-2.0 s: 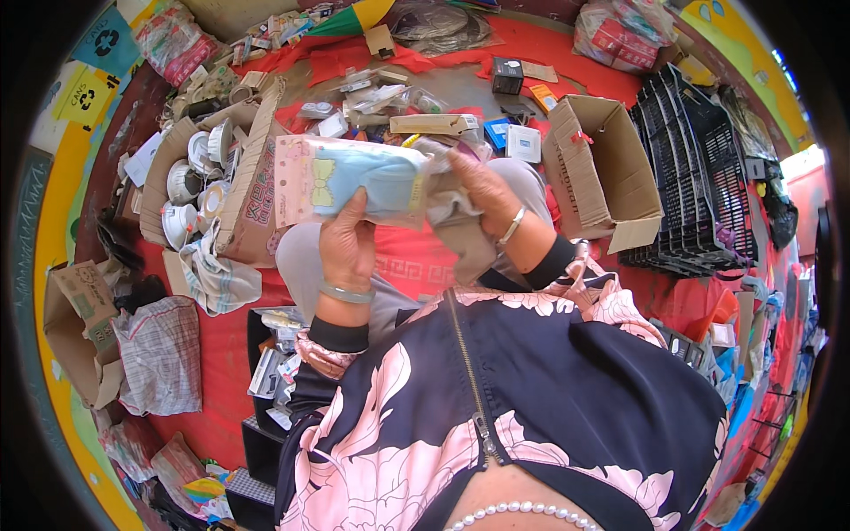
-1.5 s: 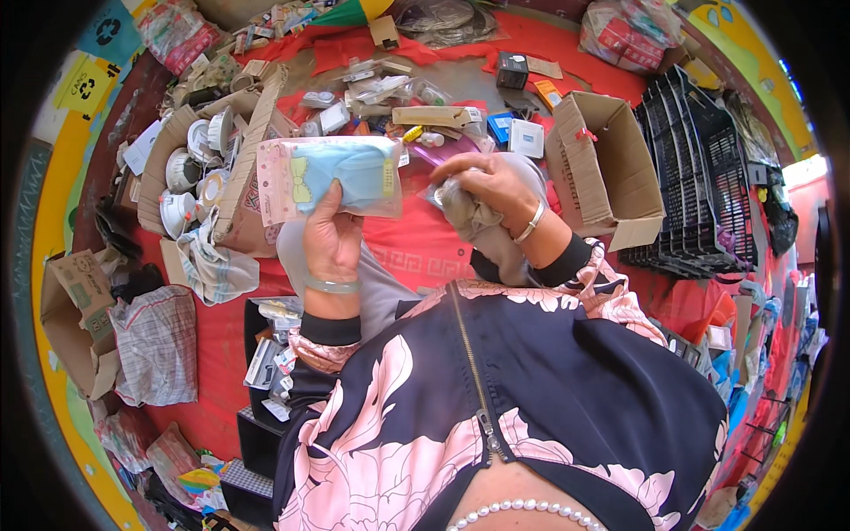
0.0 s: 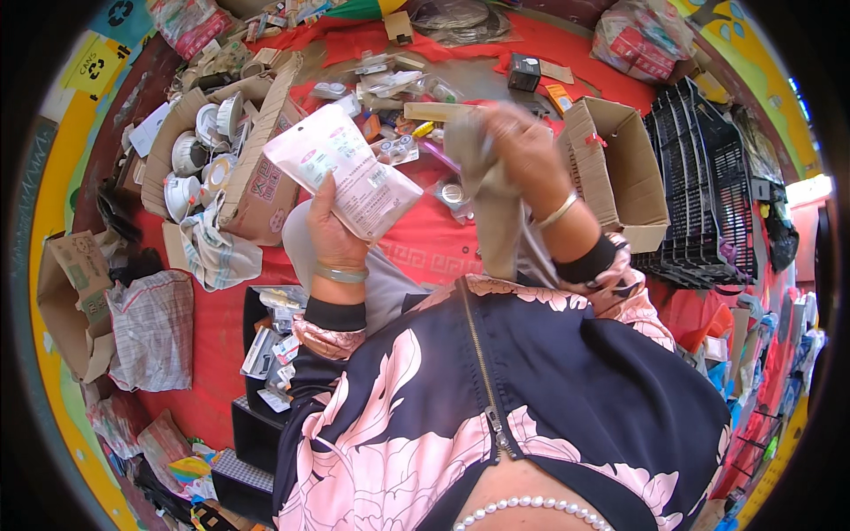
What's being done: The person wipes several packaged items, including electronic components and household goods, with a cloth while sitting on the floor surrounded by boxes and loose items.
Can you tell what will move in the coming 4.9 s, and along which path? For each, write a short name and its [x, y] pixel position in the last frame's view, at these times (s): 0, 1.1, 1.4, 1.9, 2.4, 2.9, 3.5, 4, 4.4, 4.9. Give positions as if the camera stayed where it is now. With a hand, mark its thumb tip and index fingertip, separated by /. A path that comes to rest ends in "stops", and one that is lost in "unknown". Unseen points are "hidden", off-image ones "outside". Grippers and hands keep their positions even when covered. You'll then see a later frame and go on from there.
pink-edged plastic packet with blue item: [344, 173] [367, 154] [363, 177] [483, 129] [491, 132] [616, 158] [563, 91] [566, 80] [563, 126] [577, 107]
grey wiping cloth: [489, 186] [407, 212] [406, 256] [493, 222] [568, 183] [605, 142] [616, 167] [571, 192] [578, 153] [600, 167]
left hand: [325, 173]/[353, 144] [372, 170]/[408, 151] [333, 155]/[368, 140] [433, 128]/[438, 111] [484, 111]/[504, 115] [582, 138]/[597, 144] [554, 64]/[563, 77] [572, 64]/[557, 48] [551, 66]/[558, 84] [586, 144]/[581, 138]
right hand: [487, 126]/[471, 117] [414, 177]/[387, 148] [435, 259]/[409, 244] [492, 140]/[476, 132] [590, 141]/[561, 143] [590, 195]/[594, 173] [621, 199]/[623, 176] [582, 208]/[573, 201] [567, 175]/[567, 157] [565, 172]/[575, 175]

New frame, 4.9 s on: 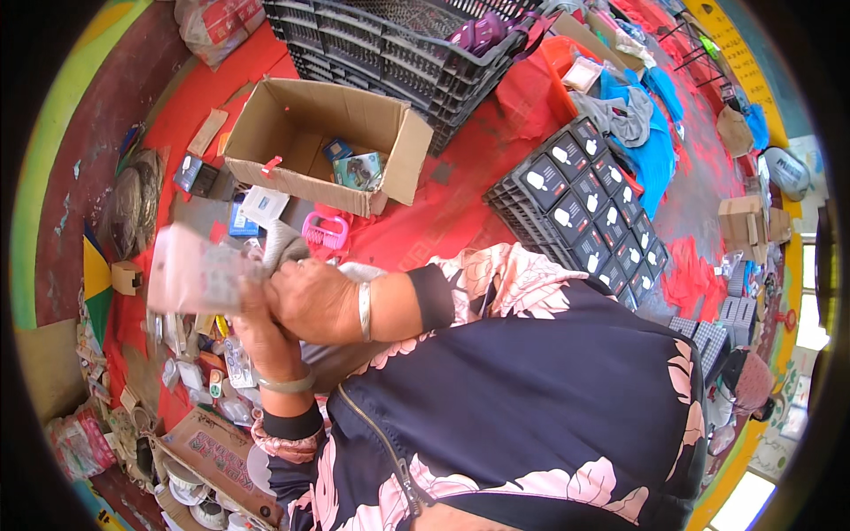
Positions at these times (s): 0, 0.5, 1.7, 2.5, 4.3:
pink-edged plastic packet with blue item: [202, 275] [238, 365] [240, 430] [213, 365] hidden
grey wiping cloth: [283, 247] [212, 310] [272, 454] [307, 371] [245, 394]
left hand: [245, 287]/[243, 262] [249, 385]/[226, 350] [255, 444]/[247, 423] [262, 478]/[266, 465] outside/[408, 528]
right hand: [276, 316]/[284, 293] [258, 330]/[223, 323] [319, 451]/[308, 464] [258, 354]/[249, 343] [201, 386]/[204, 385]

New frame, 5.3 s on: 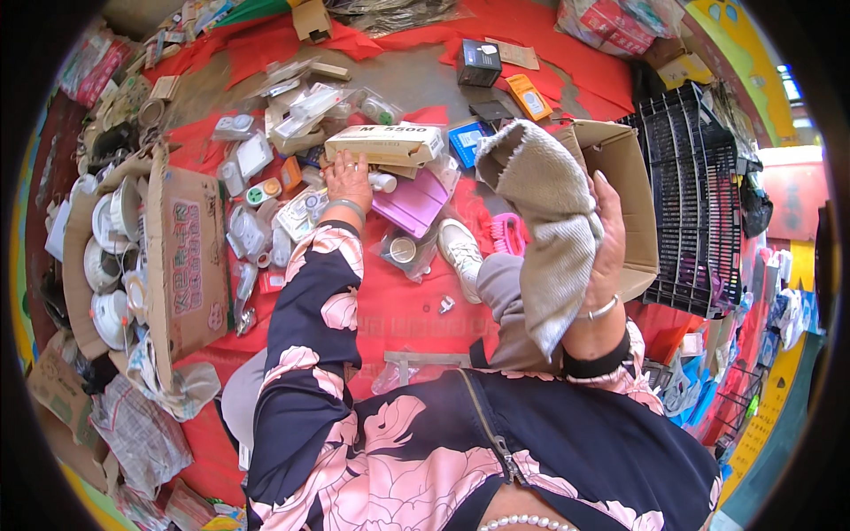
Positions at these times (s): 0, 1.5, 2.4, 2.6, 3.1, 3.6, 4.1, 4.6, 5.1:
grey wiping cloth: [545, 219] hidden [432, 266] [407, 260] [400, 282] [457, 291] [454, 280] [549, 87] [478, 178]
yellow M-5500 price labeller box: [385, 143] [266, 279] [278, 242] [304, 220] [303, 255] [312, 264] [379, 225] [589, 35] [556, 75]
left hand: [367, 184]/[360, 152] [225, 277]/[222, 241] [206, 323]/[196, 264] [237, 330]/[224, 265] [260, 309]/[241, 252] [217, 303]/[200, 255] [318, 280]/[320, 245] [287, 268]/[299, 249] [301, 278]/[305, 279]
right hand: [598, 176]/[574, 168] [358, 303]/[375, 200] [412, 207]/[407, 189] [390, 216]/[389, 210] [396, 229]/[393, 199] [424, 238]/[420, 227] [431, 217]/[433, 219] [563, 56]/[554, 63] [485, 159]/[482, 158]

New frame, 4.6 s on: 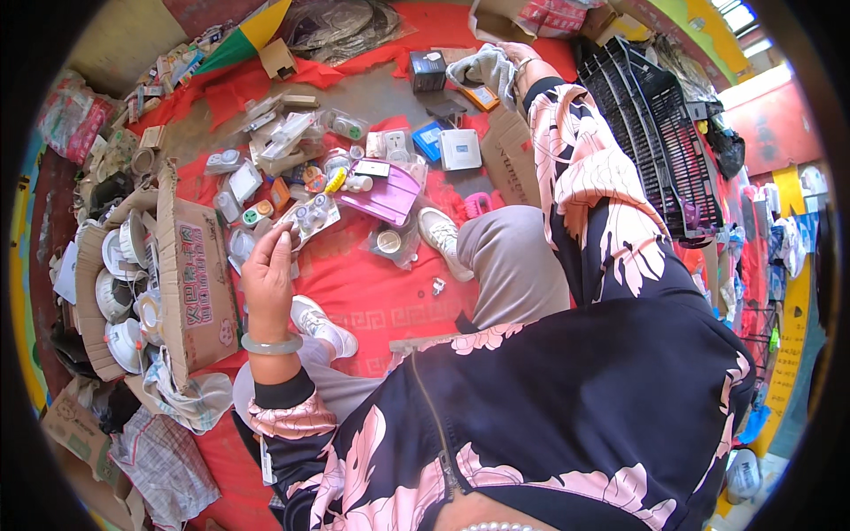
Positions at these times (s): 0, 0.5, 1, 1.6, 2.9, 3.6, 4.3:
grey wiping cloth: [481, 73] [441, 169] [425, 176] [396, 189] [306, 158] [328, 155] [297, 234]
yellow M-5500 price labeller box: [502, 19] [489, 61] stops
white square wall socket plate: [372, 169] [372, 169] [349, 157] [305, 187] [220, 298] [235, 298] [217, 275]
left hand: [282, 237]/[291, 224] [294, 243]/[298, 246] [297, 252]/[296, 245] [296, 240]/[300, 234] [224, 252]/[264, 205] [227, 246]/[283, 200] [230, 238]/[268, 210]
right hand: [485, 43]/[480, 52] [443, 151]/[441, 150] [383, 175]/[384, 173] [376, 160]/[374, 167] [323, 116]/[297, 133] [331, 104]/[324, 124] [283, 217]/[278, 197]

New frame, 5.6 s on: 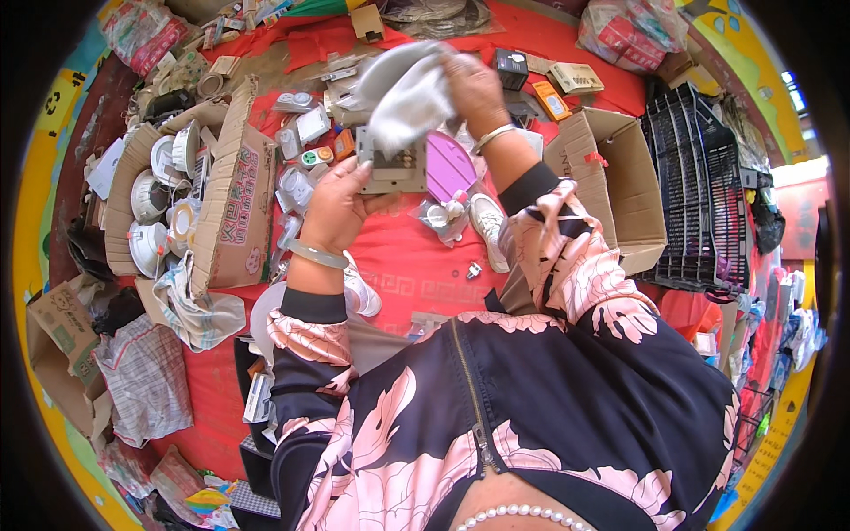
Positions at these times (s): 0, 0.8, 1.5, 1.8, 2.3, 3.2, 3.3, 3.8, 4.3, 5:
grey wiping cloth: [405, 96] [413, 148] [460, 154] [487, 119] [482, 231] [423, 227] [434, 233] [416, 183] [443, 201] [428, 211]
white square wall socket plate: [390, 162] [313, 194] [288, 424] hidden hidden hidden hidden hidden hidden hidden
small white animal figurine: hidden hidden hidden hidden hidden [376, 155] [380, 160] [383, 190] [420, 227] [401, 201]
left hand: [366, 164]/[383, 150] [311, 218]/[322, 190] [298, 414]/[305, 426] [263, 408]/[263, 396] [294, 183]/[314, 174] [384, 187]/[379, 151] [389, 191]/[379, 150] [405, 202]/[401, 159] [430, 251]/[433, 198] [420, 218]/[413, 196]
right hand: [439, 62]/[433, 68] [429, 127]/[419, 112] [481, 140]/[473, 143] [508, 104]/[502, 105] [462, 214]/[472, 191] [398, 187]/[374, 125] [406, 197]/[383, 119] [405, 175]/[385, 148] [415, 161]/[414, 150] [397, 184]/[395, 160]

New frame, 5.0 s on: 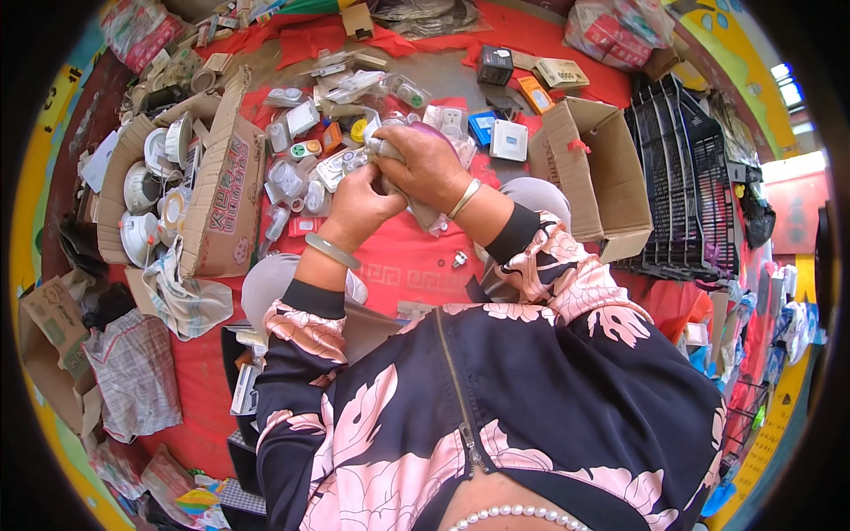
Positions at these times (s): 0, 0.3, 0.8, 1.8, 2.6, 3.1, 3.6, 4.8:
grey wiping cloth: [409, 186] [440, 121] [410, 173] [395, 160] [402, 174] [423, 123] [419, 150] [404, 149]
small white animal figurine: [384, 179] [392, 166] [383, 178] [377, 162] [376, 140] [375, 126] [386, 149] [369, 138]
left hand: [402, 194]/[395, 175] [399, 182]/[394, 153] [403, 194]/[405, 170] [405, 181]/[388, 154] [404, 175]/[386, 142] [390, 148]/[373, 128] [398, 162]/[388, 131] [351, 137]/[358, 120]
right hand: [379, 159]/[377, 138] [465, 83]/[452, 90] [397, 185]/[371, 149] [383, 150]/[389, 129] [392, 141]/[398, 122] [417, 106]/[412, 92] [403, 121]/[404, 107] [398, 120]/[408, 102]

